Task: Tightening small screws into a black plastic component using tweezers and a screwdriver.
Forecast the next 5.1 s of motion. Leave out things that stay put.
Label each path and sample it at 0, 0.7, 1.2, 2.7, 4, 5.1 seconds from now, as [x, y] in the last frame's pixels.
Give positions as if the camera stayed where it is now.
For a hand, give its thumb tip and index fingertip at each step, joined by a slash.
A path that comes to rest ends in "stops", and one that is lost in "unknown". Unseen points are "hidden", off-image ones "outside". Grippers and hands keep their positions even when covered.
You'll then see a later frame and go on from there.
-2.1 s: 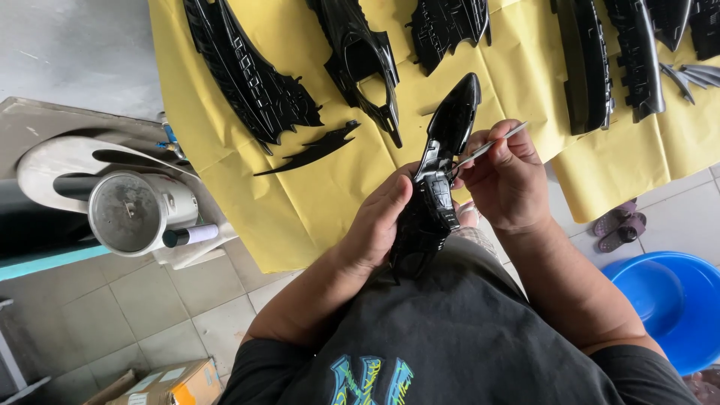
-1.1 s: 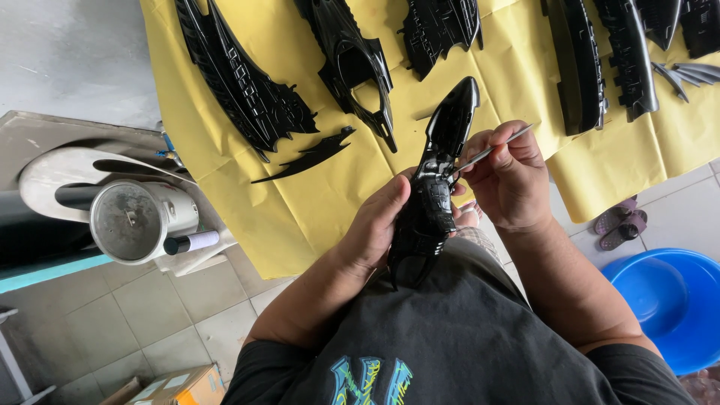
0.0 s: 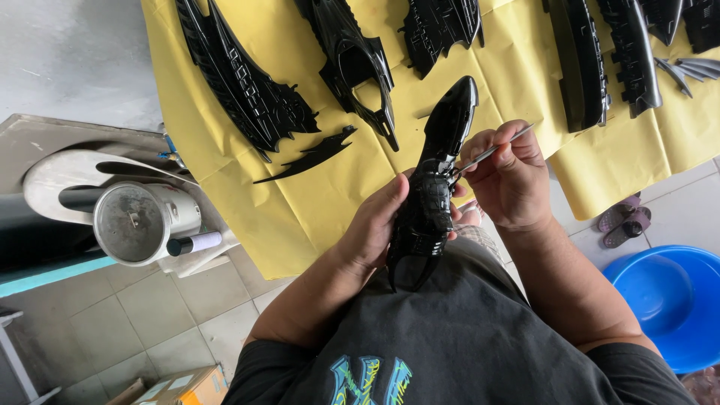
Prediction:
glossy black model cockpit part: [433, 182] [430, 180] [429, 180] [428, 172] [425, 167] [421, 153]
metal tweezers: [494, 147] [494, 145] [496, 146] [495, 141] [493, 137] [487, 122]
left hand: [406, 172]/[449, 176] [401, 170]/[445, 176] [398, 174]/[441, 174] [404, 166]/[443, 153] [400, 163]/[440, 153] [390, 153]/[436, 141]
right hand: [501, 149]/[499, 143] [504, 146]/[502, 138] [508, 148]/[504, 139] [505, 143]/[502, 134] [504, 139]/[501, 129] [498, 123]/[495, 116]

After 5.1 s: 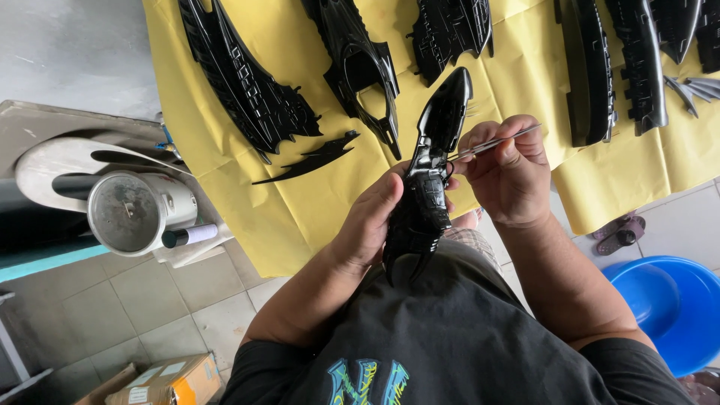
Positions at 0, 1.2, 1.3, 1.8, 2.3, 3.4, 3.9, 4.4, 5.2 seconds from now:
glossy black model cockpit part: [426, 175] [434, 169] [432, 170] [432, 174] [431, 169] [439, 174] [442, 181] [446, 187] [444, 177]
metal tweezers: [494, 142] [505, 130] [503, 130] [503, 132] [502, 131] [509, 136] [511, 141] [512, 147] [521, 157]
left hand: [395, 175]/[442, 163] [401, 172]/[446, 154] [401, 176]/[446, 155] [401, 179]/[447, 161] [400, 175]/[447, 156] [410, 178]/[456, 161] [409, 183]/[457, 167] [413, 189]/[460, 173] [428, 202]/[439, 152]
right hand: [505, 144]/[502, 136] [521, 131]/[517, 121] [522, 131]/[516, 121] [516, 135]/[514, 126] [516, 132]/[513, 124] [522, 137]/[519, 128] [523, 144]/[520, 136] [524, 147]/[522, 140] [470, 172]/[477, 164]

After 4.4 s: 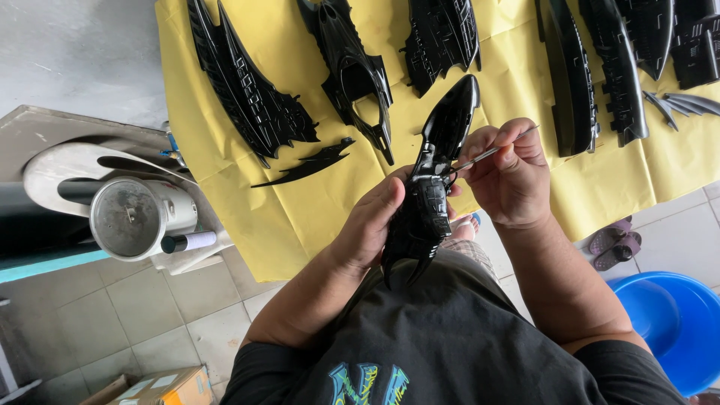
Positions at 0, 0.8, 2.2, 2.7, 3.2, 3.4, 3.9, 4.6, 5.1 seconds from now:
glossy black model cockpit part: [428, 180] [427, 173] [445, 179] [442, 178] [437, 175] [437, 175] [446, 175] [450, 184] [423, 172]
metal tweezers: [494, 150] [501, 158] [486, 168] [488, 167] [490, 165] [491, 167] [492, 173] hidden hidden
left hand: [397, 180]/[441, 169] [412, 195]/[423, 150] [427, 209]/[432, 158] [424, 204]/[439, 159] [416, 192]/[436, 153] [417, 192]/[437, 152] [428, 202]/[436, 154] [434, 212]/[442, 162] [393, 181]/[435, 163]
right hand: [504, 149]/[503, 143] [454, 171]/[461, 164] [434, 178]/[441, 176] [447, 172]/[453, 174] [454, 169]/[457, 170] [451, 170]/[458, 172] [437, 173]/[446, 172] [450, 181]/[451, 184] [504, 164]/[495, 163]

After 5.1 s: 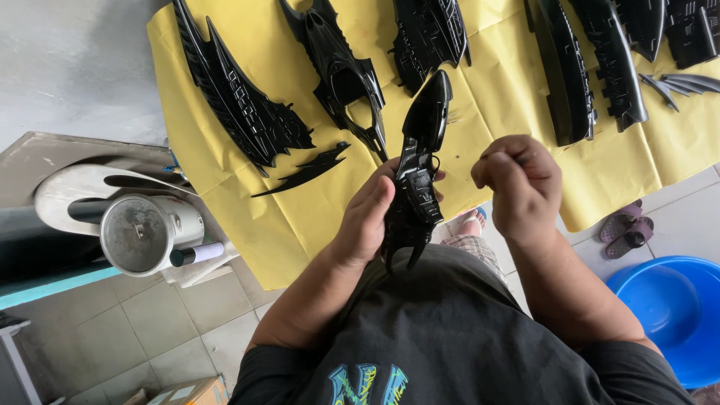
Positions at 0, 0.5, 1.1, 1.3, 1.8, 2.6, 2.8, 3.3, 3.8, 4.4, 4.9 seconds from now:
glossy black model cockpit part: [415, 171] [416, 171] [369, 170] [368, 174] [395, 181] [421, 186] [420, 185] [420, 186] [428, 187] stops
metal tweezers: hidden [543, 135] [479, 130] [485, 128] [523, 156] [491, 159] [490, 157] [486, 157] [477, 160] [472, 166] [472, 168]
left hand: [385, 182]/[427, 161] [387, 172]/[434, 162] [342, 168]/[382, 159] [343, 170]/[382, 160] [362, 180]/[414, 173] [388, 186]/[434, 180] [387, 184]/[432, 177] [396, 185]/[438, 175] [407, 191]/[440, 177] stops
right hand: [497, 157]/[488, 157] [523, 145]/[522, 151] [461, 149]/[468, 153] [469, 144]/[472, 152] [555, 122]/[515, 139] [500, 161]/[490, 152] [497, 160]/[486, 150] [491, 160]/[480, 151] [481, 160]/[470, 153] [475, 164]/[476, 174] [475, 168]/[478, 181]

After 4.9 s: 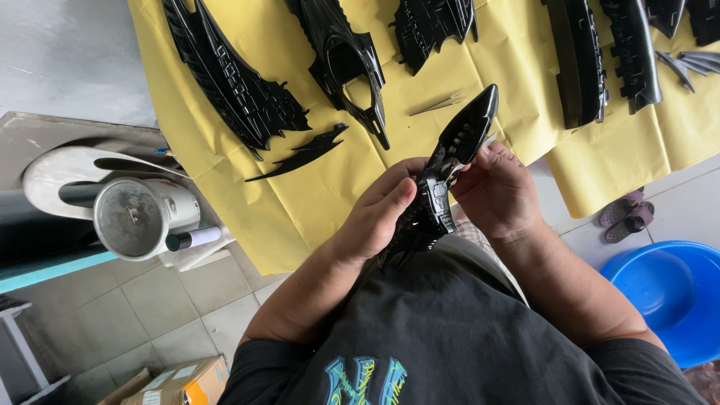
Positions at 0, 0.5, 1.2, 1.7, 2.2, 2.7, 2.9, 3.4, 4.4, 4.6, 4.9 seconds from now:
glossy black model cockpit part: [435, 178] [434, 176] [437, 171] [434, 156] [436, 159] [434, 166] [426, 161] [374, 143] [370, 161] [386, 159] [405, 161]
metal tweezers: [477, 153] [472, 160] [476, 160] hidden hidden hidden hidden [488, 141] [495, 121] [509, 142] [531, 130]
small dark scrap: hidden hidden hidden hidden hidden [446, 168] [446, 172] [452, 142] [434, 134] stops
left hand: [414, 180]/[448, 166] [411, 179]/[445, 169] [426, 178]/[445, 148] [425, 179]/[425, 136] [439, 184]/[433, 137] [427, 187]/[431, 145] [413, 179]/[419, 140] [348, 153]/[387, 134] [341, 165]/[387, 147] [357, 165]/[402, 148] [377, 173]/[422, 150]
right hand: [480, 152]/[483, 167] [483, 153]/[476, 159] [490, 146]/[478, 149] [450, 167]/[454, 158] [438, 166]/[441, 164] [445, 172]/[449, 176] [451, 177]/[453, 179] [457, 146]/[459, 144] [475, 121]/[482, 145] [535, 112]/[505, 129] [572, 119]/[537, 126]

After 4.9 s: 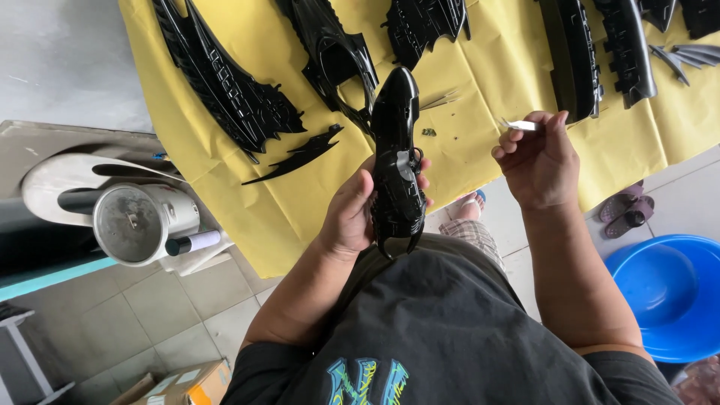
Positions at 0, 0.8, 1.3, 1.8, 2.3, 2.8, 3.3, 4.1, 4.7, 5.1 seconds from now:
glossy black model cockpit part: [396, 160] [413, 150] [419, 155] [424, 158] [426, 160] [427, 159] [446, 166] [453, 174] stops
metal tweezers: [523, 126] [493, 167] [490, 170] [495, 176] [496, 179] [498, 178] [527, 163] [512, 154] [504, 155] [504, 158]
left hand: [369, 173]/[413, 149] [384, 166]/[423, 138] [394, 178]/[425, 146] [400, 178]/[427, 146] [401, 180]/[427, 148] [403, 179]/[430, 148] [424, 188]/[445, 149] [444, 196]/[461, 151] [453, 200]/[463, 153] [448, 201]/[461, 155]
right hand: [564, 115]/[530, 123] [487, 174]/[493, 160] [479, 175]/[481, 163] [472, 177]/[479, 166] [475, 181]/[480, 170] [481, 176]/[486, 169] [496, 147]/[496, 145] [470, 156]/[477, 155] [461, 159]/[473, 161] [464, 161]/[472, 163]

